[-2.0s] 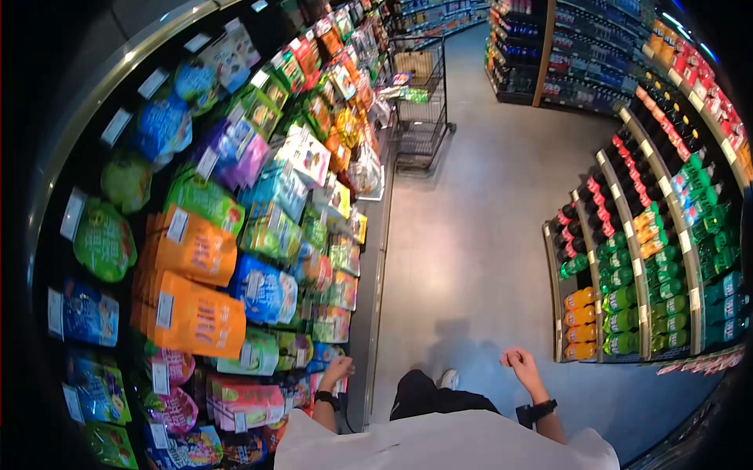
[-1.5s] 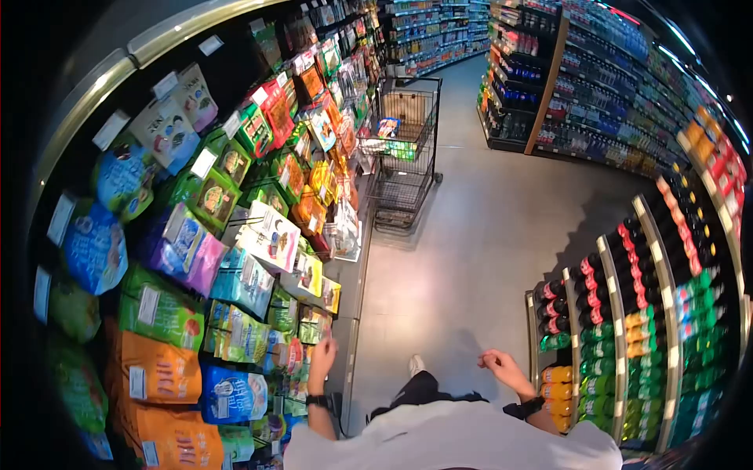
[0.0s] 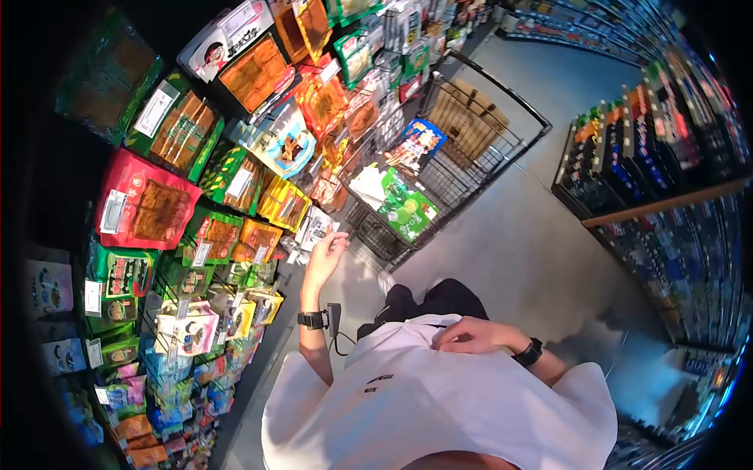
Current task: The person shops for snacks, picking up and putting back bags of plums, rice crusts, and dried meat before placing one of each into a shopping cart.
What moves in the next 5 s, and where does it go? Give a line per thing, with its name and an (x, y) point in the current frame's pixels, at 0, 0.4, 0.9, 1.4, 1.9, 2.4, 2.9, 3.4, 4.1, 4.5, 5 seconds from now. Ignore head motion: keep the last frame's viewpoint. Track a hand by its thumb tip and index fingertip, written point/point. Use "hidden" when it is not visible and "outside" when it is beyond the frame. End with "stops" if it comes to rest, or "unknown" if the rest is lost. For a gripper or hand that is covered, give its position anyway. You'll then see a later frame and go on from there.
green bag of plums: (404, 206) (404, 206) (404, 209) (415, 179) (501, 365) (429, 419) (330, 453) outside outside outside outside
left hand: (342, 242)/(346, 236) (333, 282)/(332, 281) (426, 359)/(422, 359) (463, 368)/(457, 365) (493, 392)/(491, 373) (445, 416)/(433, 408) (349, 452)/(339, 460) outside outside outside outside
right hand: (446, 350)/(437, 351) (431, 189)/(428, 194) (404, 195)/(407, 192) (439, 181)/(434, 182) (506, 344)/(501, 355) (445, 410)/(440, 424) (369, 442)/(364, 431) outside outside outside outside

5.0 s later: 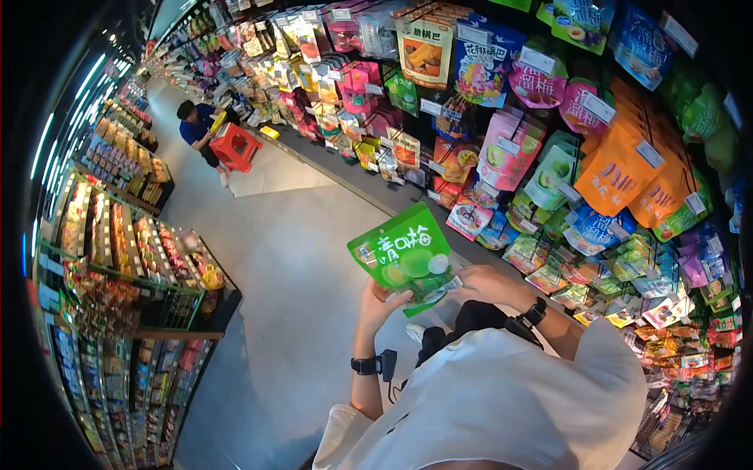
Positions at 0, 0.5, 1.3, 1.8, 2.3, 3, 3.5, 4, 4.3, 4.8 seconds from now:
green bag of plums: (407, 258) (371, 182) (376, 109) (377, 106) (388, 105) (390, 102) stops
left hand: (409, 293)/(394, 265) (367, 189)/(365, 184) (367, 116)/(369, 114) (368, 110)/(369, 108) (380, 108)/(380, 106) (377, 111)/(377, 109) (376, 110)/(375, 110) (377, 103)/(375, 106) (384, 102)/(384, 106) (389, 118)/(387, 119)
right hand: (453, 293)/(460, 285) (431, 213)/(432, 213) (409, 173)/(410, 174) (386, 172)/(388, 172) (375, 169)/(378, 169) (378, 187)/(382, 186) (376, 184)/(380, 184) (373, 177)/(376, 180) (376, 192)/(379, 193) (410, 249)/(413, 248)

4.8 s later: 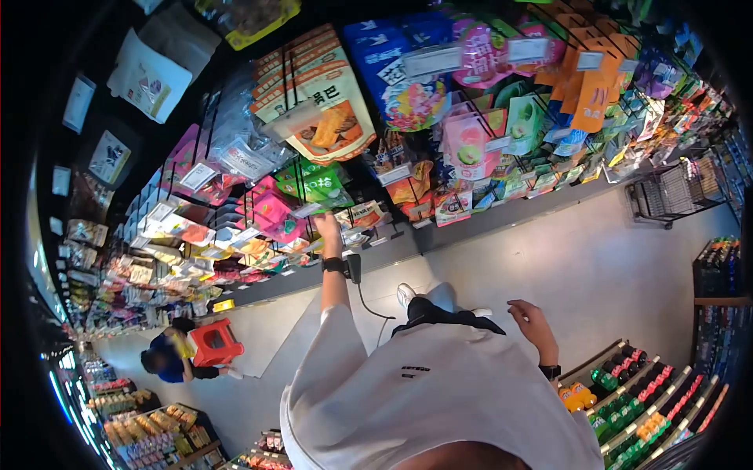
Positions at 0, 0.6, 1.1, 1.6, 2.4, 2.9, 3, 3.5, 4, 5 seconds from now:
blue and black bag of rice crusts: hidden hidden (693, 168) (693, 168) (693, 168) (693, 168) (693, 168) (690, 168) (716, 164) (727, 193)
left hand: (330, 210)/(327, 211) (517, 195)/(514, 200) (646, 188)/(642, 190) (693, 190)/(690, 190) unknown
right hand: (514, 310)/(511, 304) (610, 307)/(607, 303) (655, 317)/(650, 315) (676, 309)/(673, 308) (726, 197)/(724, 197) (706, 173)/(704, 174) (700, 174)/(699, 176) (693, 172)/(692, 173) (719, 166)/(716, 163) (728, 203)/(725, 200)

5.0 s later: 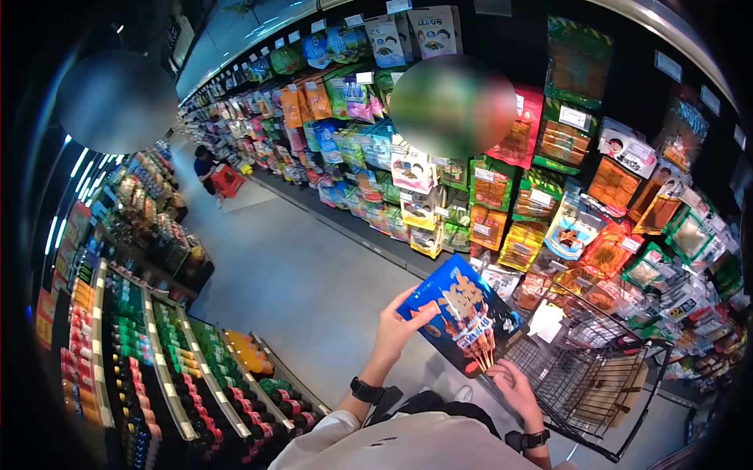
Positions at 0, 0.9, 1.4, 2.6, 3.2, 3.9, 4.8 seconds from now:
blue and black bag of rice crusts: (462, 316) (354, 315) (289, 301) (249, 180) (253, 161) (270, 140) (271, 139)
left hand: (434, 313)/(422, 289) (331, 323)/(327, 299) (285, 291)/(288, 288) (236, 176)/(239, 176) (247, 155)/(251, 158) (266, 134)/(269, 135) (269, 133)/(271, 133)
right hand: (495, 377)/(496, 367) (377, 323)/(373, 318) (299, 287)/(295, 285) (258, 176)/(261, 175) (267, 152)/(268, 154) (266, 142)/(267, 144) (252, 151)/(254, 152)

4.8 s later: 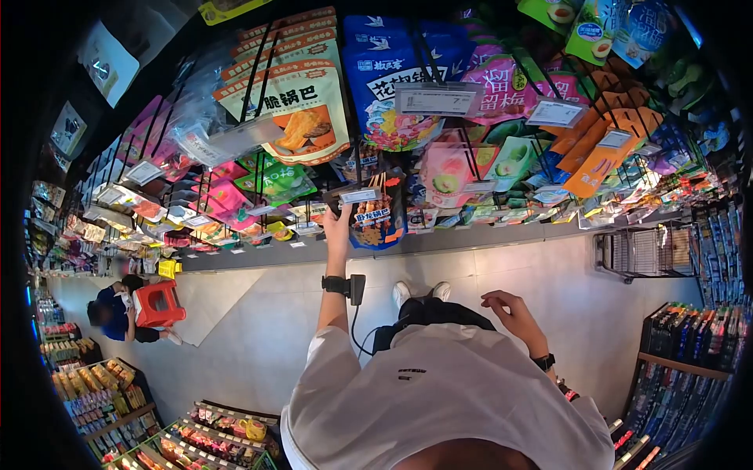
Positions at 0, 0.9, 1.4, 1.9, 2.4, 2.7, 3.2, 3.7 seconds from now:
blue and black bag of rice crusts: (372, 214) (365, 182) (365, 177) (365, 177) hidden hidden hidden hidden
left hand: (347, 202)/(348, 201) (344, 166)/(345, 166) (347, 191)/(340, 190) (539, 232)/(534, 240) (682, 226)/(679, 239) (681, 223)/(680, 227) (679, 256)/(679, 255) (688, 331)/(691, 337)
right hand: (491, 302)/(485, 298) (497, 314)/(491, 310) (531, 325)/(525, 322) (597, 347)/(591, 345) (637, 366)/(633, 361) (653, 381)/(651, 373) (654, 392)/(657, 385) (677, 354)/(678, 346)

